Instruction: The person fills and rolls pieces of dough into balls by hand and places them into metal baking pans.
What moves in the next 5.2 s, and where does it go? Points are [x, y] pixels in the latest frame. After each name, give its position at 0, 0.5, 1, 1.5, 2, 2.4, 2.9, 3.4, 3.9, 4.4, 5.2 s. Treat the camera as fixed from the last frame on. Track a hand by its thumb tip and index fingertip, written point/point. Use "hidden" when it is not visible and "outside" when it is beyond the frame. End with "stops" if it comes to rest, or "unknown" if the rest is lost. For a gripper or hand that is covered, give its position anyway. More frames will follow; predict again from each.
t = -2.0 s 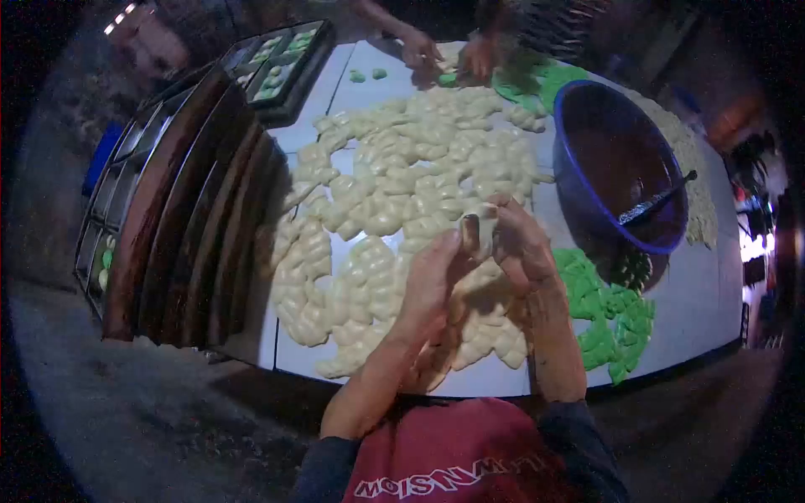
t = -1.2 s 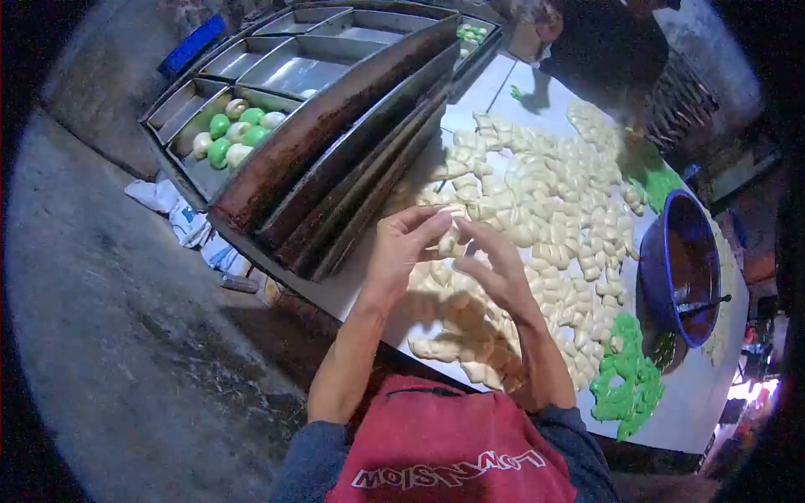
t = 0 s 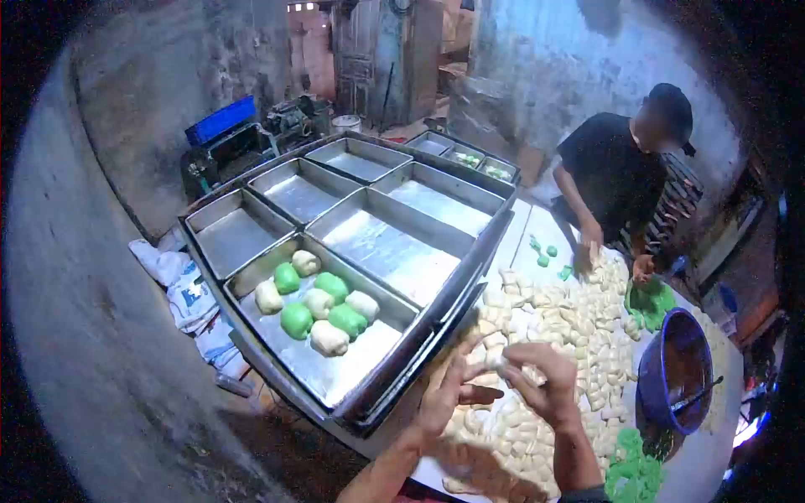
cream dough piece: [496, 363] [433, 260] hidden hidden hidden hidden hidden hidden hidden hidden hidden
green dough piece: hidden hidden hidden [620, 489] [624, 496] [628, 497] [629, 500] [649, 475] [674, 455] [666, 393] [669, 402]
left hand: [461, 355]/[481, 345] [477, 417]/[488, 391] [473, 443]/[471, 431] [603, 485]/[610, 474] [615, 486]/[625, 482] [617, 498]/[633, 486] [612, 494]/[621, 493] [647, 486]/[653, 466] [677, 469]/[681, 430] [648, 445]/[646, 437] [656, 414]/[653, 412]
right hand: [503, 371]/[510, 354] [445, 245]/[450, 239] [555, 418]/[563, 413] [611, 501]/[622, 496] [630, 500]/[628, 497] [627, 496]/[629, 492] [631, 501]/[633, 496] [654, 478]/[652, 469] [679, 450]/[679, 443] [665, 396]/[663, 394] [678, 386]/[673, 386]

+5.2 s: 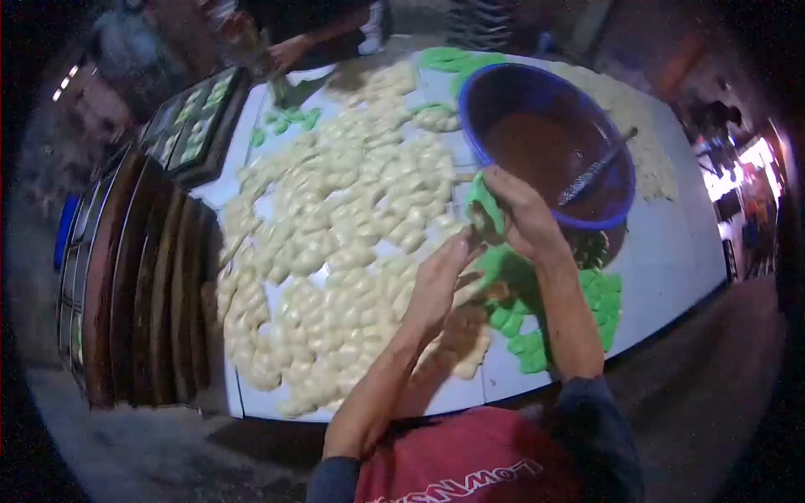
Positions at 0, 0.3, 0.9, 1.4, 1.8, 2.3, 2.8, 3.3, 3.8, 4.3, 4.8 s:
green dough piece: [484, 209] [339, 286] [208, 325] [194, 329] [155, 342] [81, 296] [98, 286] hidden hidden hidden hidden
green dough piece: hidden hidden hidden hidden hidden hidden hidden hidden [534, 349] [550, 356] [557, 355]
left hand: [461, 242]/[474, 232] [317, 295]/[327, 287] [197, 313]/[207, 303] [193, 342]/[192, 319] [144, 331]/[153, 308] [182, 369]/[180, 337] [215, 371]/[222, 342] [284, 369]/[290, 349] [485, 357]/[494, 333] [538, 343]/[544, 335] [536, 363]/[561, 313]
right hand: [490, 175]/[481, 178] [346, 299]/[341, 263] [218, 336]/[207, 318] [190, 328]/[192, 321] [167, 351]/[145, 343] [79, 292]/[89, 284] [93, 269]/[96, 264] [378, 321]/[386, 308] [526, 355]/[535, 342] [547, 360]/[561, 348] [548, 355]/[557, 347]

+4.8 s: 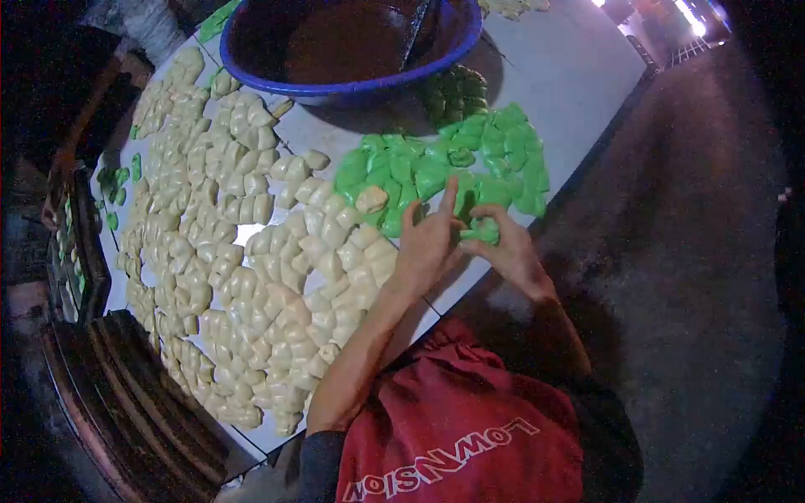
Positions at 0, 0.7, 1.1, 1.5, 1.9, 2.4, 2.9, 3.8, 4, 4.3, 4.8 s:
green dough piece: [481, 231] [478, 235] [475, 245] [483, 234] [436, 224] [413, 188] [350, 82] [225, 280] [207, 360] [186, 399] [193, 419]
left hand: [465, 250]/[454, 184] [453, 250]/[458, 234] [457, 257]/[463, 234] [460, 267]/[450, 216] [428, 238]/[423, 221] [467, 195]/[386, 119] [334, 200]/[329, 185] [214, 304]/[230, 275] [205, 376]/[211, 360] [194, 409]/[189, 393] [181, 422]/[183, 410]
right hand: [469, 238]/[476, 221] [470, 245]/[470, 231] [467, 252]/[463, 239] [512, 237]/[493, 213] [436, 220]/[446, 205] [428, 145]/[415, 157] [350, 85]/[353, 83] [208, 250]/[210, 252] [211, 363]/[197, 350] [213, 395]/[179, 401] [192, 421]/[186, 411]

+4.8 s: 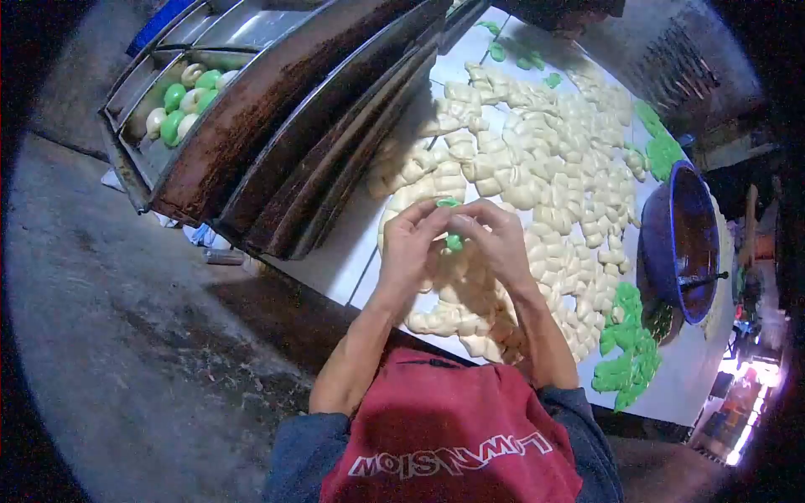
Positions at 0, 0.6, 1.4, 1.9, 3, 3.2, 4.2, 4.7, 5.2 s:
green dough piece: [452, 228] [456, 229] [416, 193] outside hidden hidden hidden hidden hidden
cream dough piece: hidden hidden hidden hidden hidden hidden [597, 313] [608, 319] [614, 317]
left hand: [445, 210]/[447, 207] [451, 225]/[456, 207] [408, 175]/[416, 171] [416, 195]/[434, 180] [472, 255]/[475, 244] [528, 297]/[527, 280] [583, 301]/[593, 293] [591, 306]/[605, 302] [601, 308]/[618, 302]
right hand: [456, 229]/[451, 213] [463, 215]/[471, 200] [420, 223]/[418, 186] outside [558, 247]/[559, 239] [585, 366]/[590, 368] [590, 320]/[605, 308] [607, 319]/[612, 312] [612, 316]/[616, 308]

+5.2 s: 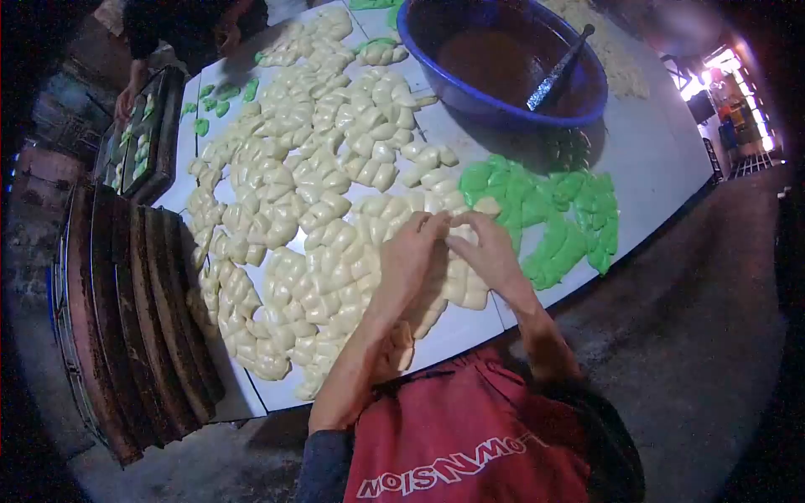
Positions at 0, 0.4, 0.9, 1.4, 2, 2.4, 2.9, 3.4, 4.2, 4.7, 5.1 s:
cream dough piece: [460, 233] [511, 251] [496, 212] [530, 106] [499, 108] [461, 110] [267, 270] [215, 330] [163, 354] [63, 336] [71, 337]
left hand: [433, 243]/[448, 215] [442, 250]/[442, 223] [496, 225]/[469, 182] [537, 171]/[511, 144] [467, 197]/[463, 187] [438, 142]/[452, 139] [266, 281]/[269, 264] [201, 329]/[206, 312] [157, 338]/[166, 319] [196, 342]/[208, 316] [211, 341]/[225, 318]
right hand: [454, 236]/[458, 220] [514, 252]/[502, 234] [497, 214]/[500, 198] [542, 89]/[532, 85] [487, 101]/[489, 103] [464, 79]/[456, 78] [290, 288]/[273, 263] [231, 342]/[210, 324] [171, 366]/[144, 364] [61, 337]/[60, 324] [66, 335]/[68, 323]

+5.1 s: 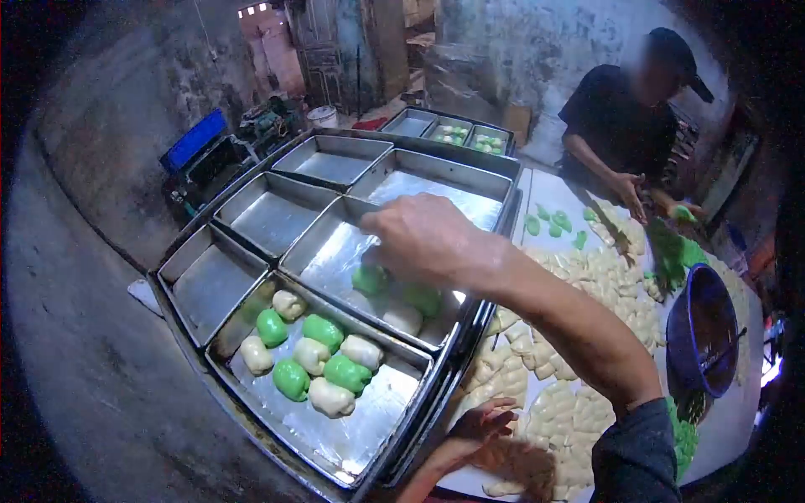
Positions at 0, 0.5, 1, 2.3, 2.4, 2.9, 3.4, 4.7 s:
cream dough piece: [375, 255] [373, 270] [372, 284] hidden hidden hidden hidden hidden
cream dough piece: hidden hidden hidden [636, 450] [636, 450] [641, 446] [638, 454] [705, 406]
left hand: [513, 415]/[516, 402] [517, 419]/[519, 408] [514, 423]/[515, 410] [610, 452]/[611, 439] [621, 446]/[629, 432] [620, 448]/[623, 438] [624, 457]/[627, 446] [708, 418]/[700, 382]
right hand: [375, 246]/[387, 241] [363, 287]/[365, 285] [379, 273]/[389, 271] [628, 460]/[634, 451] [626, 453]/[634, 441] [647, 446]/[645, 438] [644, 458]/[645, 447] [717, 400]/[713, 394]

